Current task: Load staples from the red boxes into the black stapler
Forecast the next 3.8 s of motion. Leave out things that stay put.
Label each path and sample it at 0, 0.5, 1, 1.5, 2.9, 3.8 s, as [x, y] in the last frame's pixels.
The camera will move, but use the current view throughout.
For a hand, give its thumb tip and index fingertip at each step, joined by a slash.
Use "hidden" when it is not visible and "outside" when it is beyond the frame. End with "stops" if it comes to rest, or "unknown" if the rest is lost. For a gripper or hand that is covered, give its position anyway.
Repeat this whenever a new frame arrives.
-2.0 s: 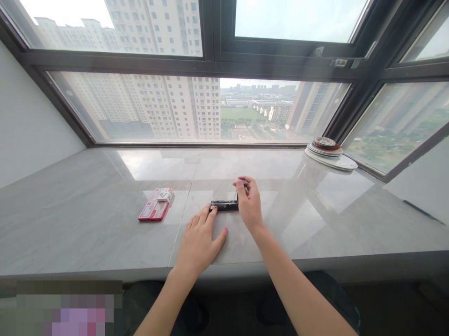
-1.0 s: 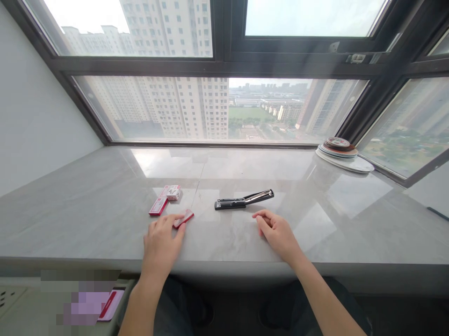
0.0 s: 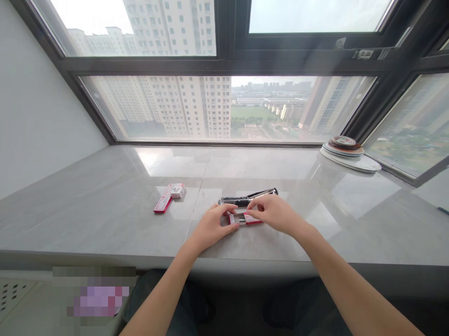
black stapler: [246, 200] [246, 200] [246, 200] [246, 200] [250, 207] [231, 205]
left hand: [238, 225]/[240, 209] [237, 225]/[239, 209] [230, 212]/[234, 212] [225, 207]/[222, 199] [233, 218]/[231, 210] [233, 216]/[231, 209]
right hand: [251, 211]/[253, 214] [247, 214]/[247, 217] [257, 225]/[255, 216] [239, 222]/[238, 216] [241, 212]/[237, 215] [231, 210]/[234, 208]

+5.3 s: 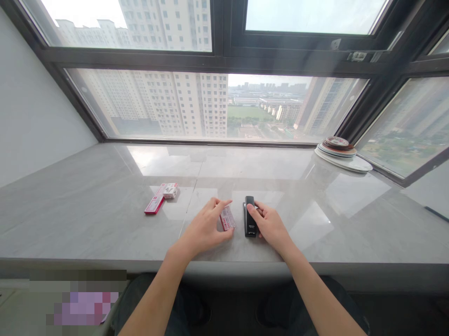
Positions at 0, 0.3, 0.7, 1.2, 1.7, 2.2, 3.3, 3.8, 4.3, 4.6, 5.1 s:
red staple box: [227, 219] [229, 213] [220, 220] [237, 222] [238, 236] stops
red staple box: [154, 204] [154, 204] [154, 204] [154, 204] [154, 204] [169, 210] [241, 222] [243, 228] stops
red staple box: [161, 190] [161, 190] [161, 190] [161, 190] [161, 190] [161, 190] [161, 190] [170, 195] [164, 212] [211, 217] [237, 221]
left hand: [233, 229]/[235, 206] [235, 222]/[233, 209] [225, 230]/[225, 213] [238, 235]/[237, 210] [158, 208]/[142, 203] [179, 210]/[166, 212] [244, 241]/[241, 207] [183, 195]/[186, 181] [167, 219]/[162, 206] [211, 228]/[206, 207] [245, 239]/[241, 209]
right hand: [251, 206]/[248, 204] [251, 207]/[249, 203] [252, 207]/[250, 203] [249, 206]/[248, 202] [259, 202]/[252, 201] [256, 204]/[250, 204] [251, 208]/[247, 204] [255, 205]/[249, 202] [253, 207]/[250, 200] stops

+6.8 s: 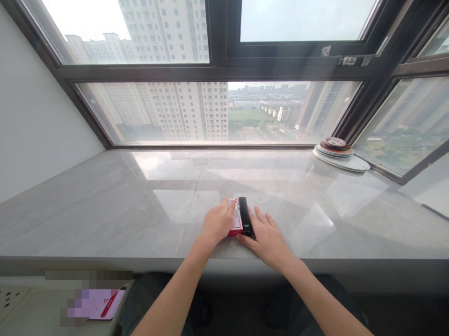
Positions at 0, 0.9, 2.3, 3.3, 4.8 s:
black stapler: [246, 217] [311, 205] stops
red staple box: [236, 234] [303, 219] [299, 217] stops
red staple box: [236, 231] [303, 215] [299, 214] stops
red staple box: [236, 220] [302, 208] stops
small white patterned box: [231, 203] [291, 192] stops
left hand: [234, 206]/[234, 202] [298, 193]/[291, 189] unknown
right hand: [239, 235]/[245, 207] [310, 223]/[308, 198] [245, 222]/[246, 205] unknown

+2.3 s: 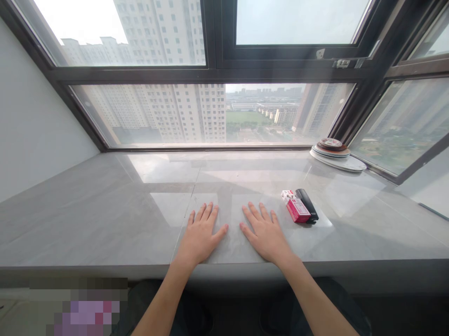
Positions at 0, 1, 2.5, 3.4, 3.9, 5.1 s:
black stapler: [307, 205] [307, 205] [307, 205] [307, 205] [307, 206] [237, 215]
red staple box: [298, 215] [298, 215] [298, 215] [298, 215] [298, 215] [217, 217]
red staple box: [299, 208] [299, 208] [299, 208] [299, 208] [299, 208] [217, 211]

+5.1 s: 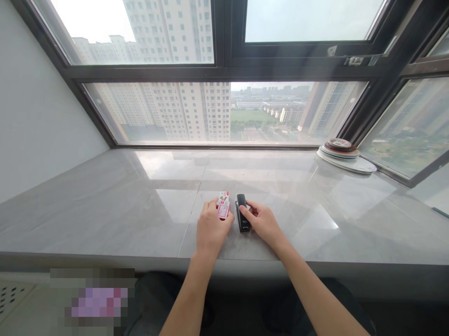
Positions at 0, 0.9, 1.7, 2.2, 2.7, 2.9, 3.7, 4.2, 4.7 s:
black stapler: [243, 213] [240, 211] [234, 207] [245, 204] stops
red staple box: [303, 219] [303, 219] [303, 219] [303, 219] [233, 227] [233, 228] [237, 227] [229, 226] [228, 227]
red staple box: [223, 214] [184, 217] [181, 219] stops
red staple box: [223, 208] [197, 197] stops
left hand: [227, 212]/[219, 198] [195, 217]/[192, 209] [238, 237]/[235, 218] [231, 234]/[231, 217] [227, 232]/[228, 222] [228, 233]/[227, 223] [228, 231]/[230, 217] [229, 232]/[228, 219] [228, 232]/[227, 224]
right hand: [243, 208]/[242, 203] [242, 207]/[241, 203] [233, 210]/[227, 205] [269, 190]/[261, 192] [243, 218]/[248, 232] [241, 221]/[249, 233] [233, 208]/[232, 211] [224, 208]/[224, 210] [232, 228]/[232, 232]

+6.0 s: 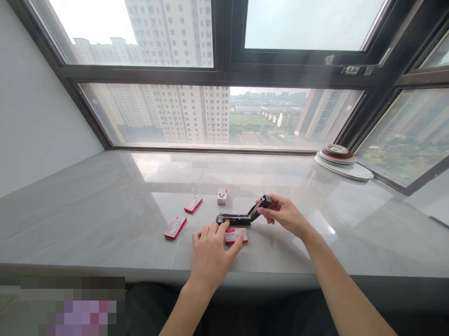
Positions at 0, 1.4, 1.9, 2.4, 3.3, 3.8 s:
black stapler: [244, 217] [255, 220] [253, 219] [193, 218] [170, 205] [173, 203]
red staple box: [236, 236] [193, 219] hidden hidden hidden [160, 214]
red staple box: [193, 203] [196, 204] hidden hidden hidden [156, 198]
small white patterned box: [222, 196] [222, 196] [221, 197] [185, 203] [165, 195] [165, 197]
left hand: [238, 235]/[232, 223] [201, 220]/[198, 207] [225, 212]/[226, 200] [185, 217]/[190, 208] [163, 201]/[170, 197] [217, 221]/[219, 209]
right hand: [259, 211]/[258, 207] [255, 215]/[255, 211] [253, 212]/[250, 219] [192, 213]/[191, 219] [176, 196]/[178, 197] [249, 226]/[249, 210]

